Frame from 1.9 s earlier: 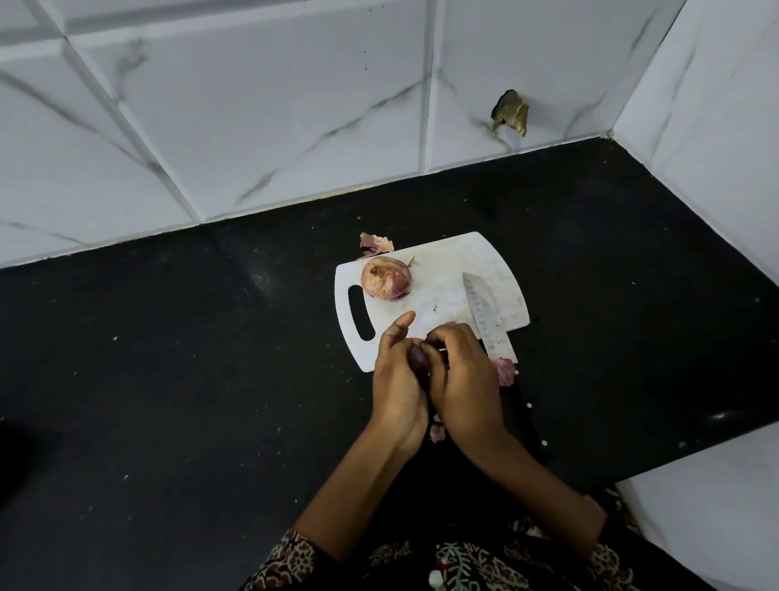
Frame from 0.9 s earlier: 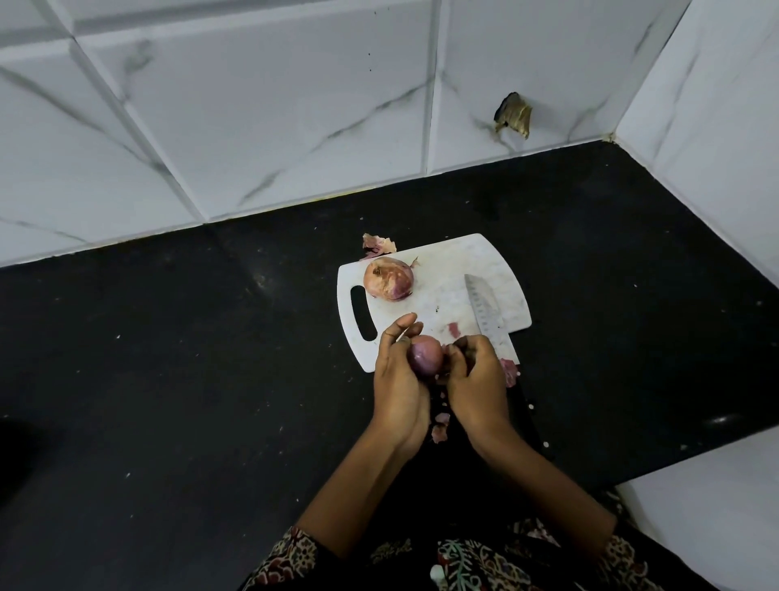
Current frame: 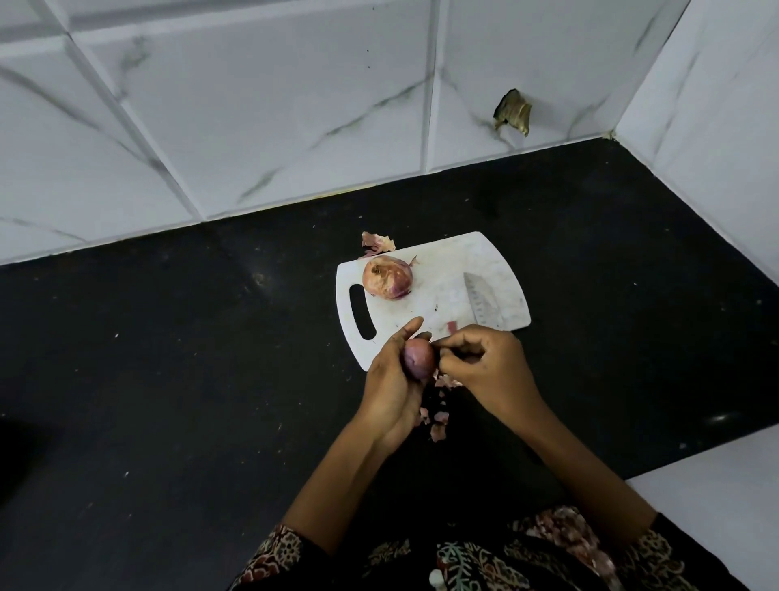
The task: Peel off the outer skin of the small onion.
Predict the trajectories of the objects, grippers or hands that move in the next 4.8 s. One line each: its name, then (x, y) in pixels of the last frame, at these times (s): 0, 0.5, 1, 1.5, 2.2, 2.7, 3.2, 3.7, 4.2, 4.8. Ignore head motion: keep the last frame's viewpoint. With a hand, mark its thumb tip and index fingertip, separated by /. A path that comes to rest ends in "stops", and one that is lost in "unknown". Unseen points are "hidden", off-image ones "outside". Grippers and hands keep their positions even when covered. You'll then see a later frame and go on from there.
left hand: (405, 337)/(425, 320) (409, 340)/(428, 323) (409, 343)/(428, 327) (406, 336)/(419, 318) (394, 325)/(424, 330) (406, 335)/(434, 344) (408, 338)/(438, 344) (416, 344)/(444, 353) (414, 341)/(444, 359) (413, 339)/(442, 347)
right hand: (440, 352)/(433, 345) (433, 352)/(438, 358) (420, 363)/(432, 364) (421, 352)/(416, 343) (464, 356)/(456, 350) (423, 361)/(416, 336) (423, 365)/(419, 351) (425, 366)/(429, 379) (418, 372)/(428, 377) (423, 361)/(419, 347)

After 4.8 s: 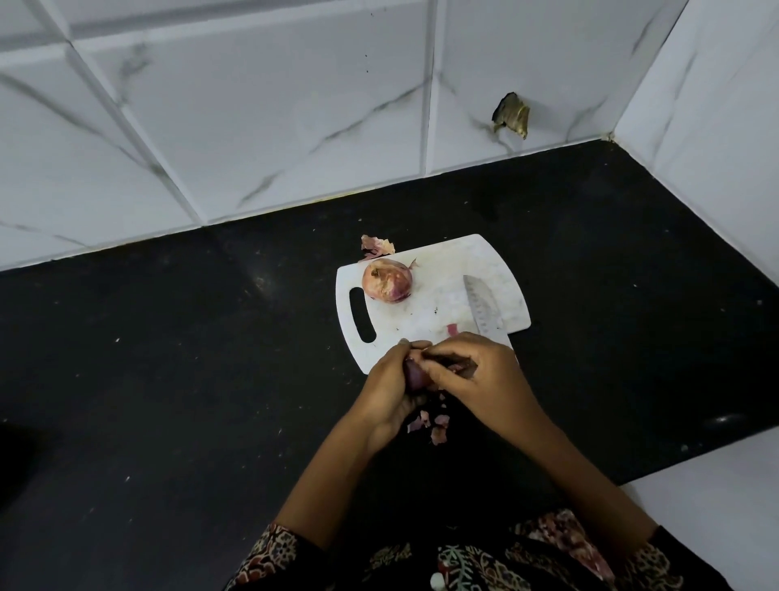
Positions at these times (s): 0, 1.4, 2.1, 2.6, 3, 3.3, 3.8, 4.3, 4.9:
small purple onion: (417, 369) (419, 352) (427, 360) (428, 359) (426, 360) (425, 355) (419, 348) (423, 351) (425, 353)
left hand: (413, 342)/(442, 350) (400, 323)/(439, 343) (415, 328)/(452, 359) (420, 334)/(437, 353) (418, 335)/(439, 351) (415, 332)/(431, 345) (402, 327)/(424, 338) (406, 332)/(429, 348) (406, 332)/(431, 350)
right hand: (423, 364)/(419, 350) (423, 354)/(427, 338) (450, 358)/(443, 353) (423, 357)/(433, 346) (464, 352)/(447, 352) (426, 354)/(433, 342) (462, 337)/(463, 340) (424, 355)/(426, 337) (443, 346)/(437, 339)

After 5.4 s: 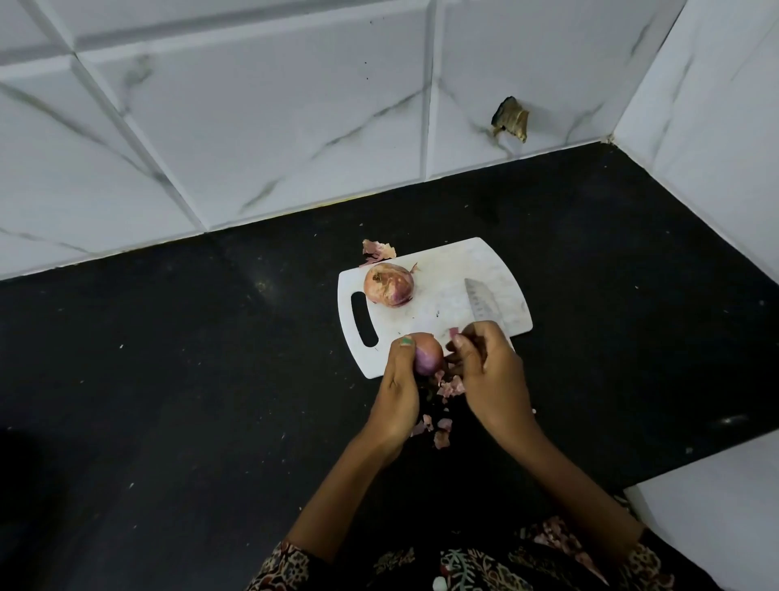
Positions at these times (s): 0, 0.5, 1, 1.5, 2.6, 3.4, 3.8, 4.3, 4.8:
small purple onion: (426, 353) (424, 361) (428, 366) (427, 369) (429, 359) (423, 362) (424, 364) (425, 366) (422, 359)
left hand: (409, 334)/(435, 360) (407, 344)/(424, 343) (412, 352)/(433, 343) (414, 357)/(427, 356) (415, 344)/(429, 353) (406, 347)/(422, 346) stops
right hand: (455, 334)/(454, 336) (427, 364)/(429, 348) (449, 361)/(444, 363) (432, 371)/(427, 357) (447, 353)/(439, 335) (425, 369)/(430, 357) (426, 371)/(433, 359) (428, 376)/(435, 362) (427, 358)/(431, 349)

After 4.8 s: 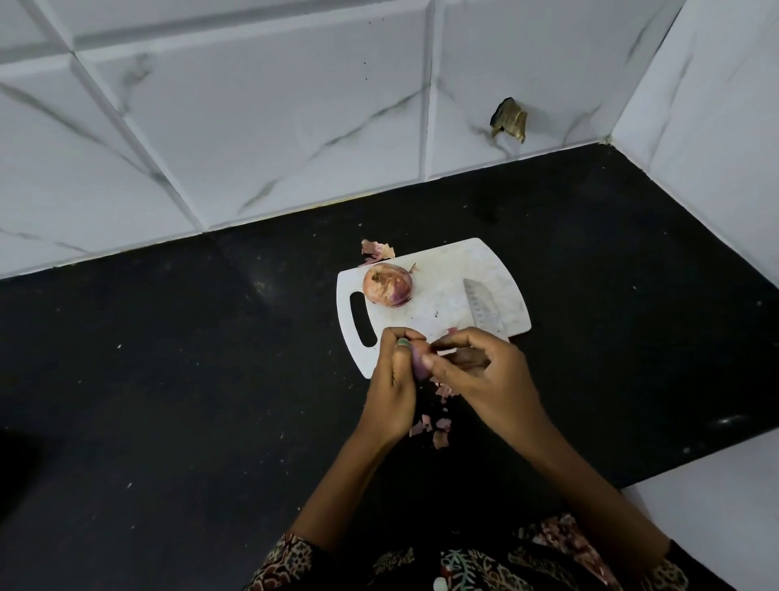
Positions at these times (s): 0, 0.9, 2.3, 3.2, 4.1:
left hand: (408, 346)/(423, 350) (410, 351)/(426, 341) (407, 351)/(424, 351) (410, 348)/(428, 361) (397, 325)/(423, 353)

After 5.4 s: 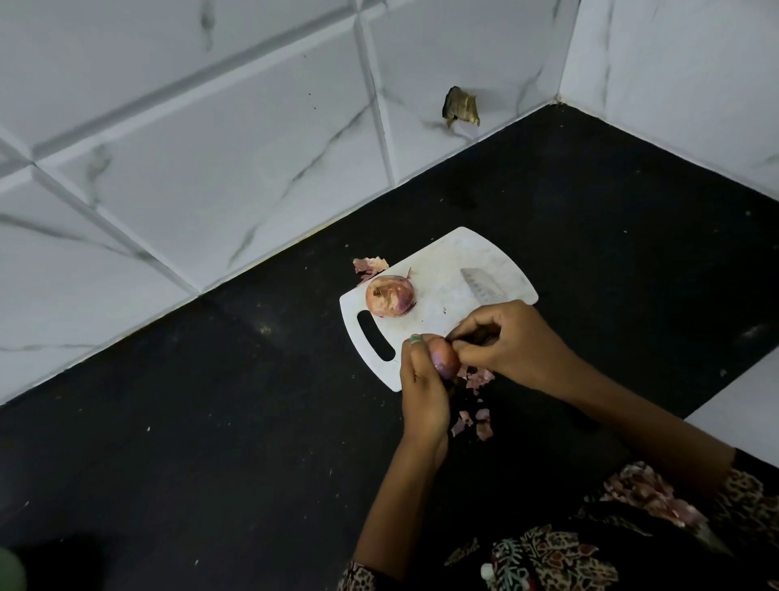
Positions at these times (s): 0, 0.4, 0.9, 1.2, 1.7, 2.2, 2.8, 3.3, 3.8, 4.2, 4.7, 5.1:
left hand: (422, 339)/(445, 356) (429, 344)/(449, 356) (417, 332)/(454, 357) (414, 328)/(448, 357) (407, 332)/(454, 346) (405, 329)/(467, 356) (410, 328)/(471, 358) (412, 331)/(472, 352) (416, 330)/(462, 371) (425, 326)/(461, 380) (426, 326)/(461, 378) (428, 324)/(458, 365)
right hand: (451, 351)/(443, 341) (438, 366)/(444, 358) (443, 357)/(441, 342) (445, 349)/(441, 348) (472, 326)/(469, 326) (441, 365)/(441, 351) (443, 364)/(446, 355) (464, 355)/(454, 347) (452, 363)/(447, 343) (472, 353)/(463, 349) (464, 362)/(461, 355) (457, 363)/(460, 352)

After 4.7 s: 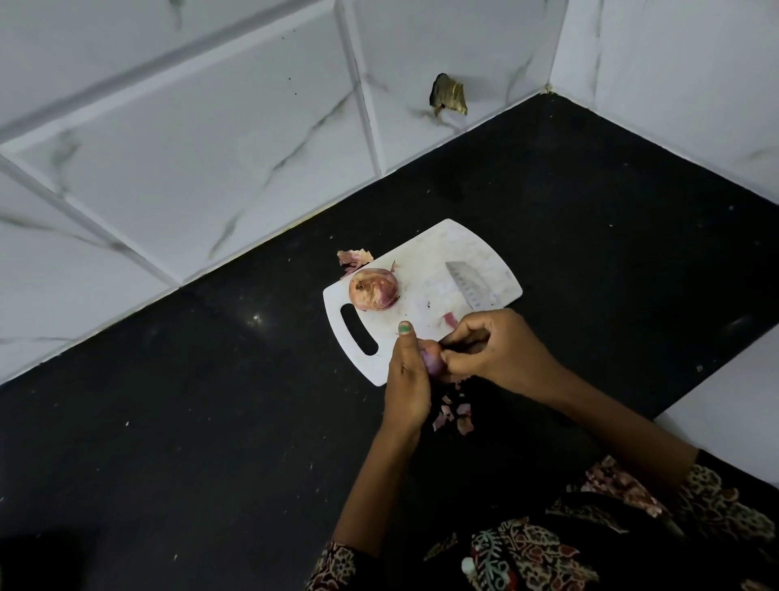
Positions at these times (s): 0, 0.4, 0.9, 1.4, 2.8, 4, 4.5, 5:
left hand: (406, 322)/(441, 374) (408, 320)/(439, 361) (411, 320)/(438, 353) (399, 320)/(443, 364) (408, 319)/(445, 363) (403, 316)/(439, 359) (409, 317)/(431, 344) (413, 321)/(436, 351)
right hand: (444, 358)/(441, 351) (437, 360)/(440, 348) (437, 358)/(441, 347) (432, 350)/(437, 339) (450, 349)/(442, 347) (435, 350)/(436, 342) (442, 338)/(440, 340) (453, 336)/(442, 327)

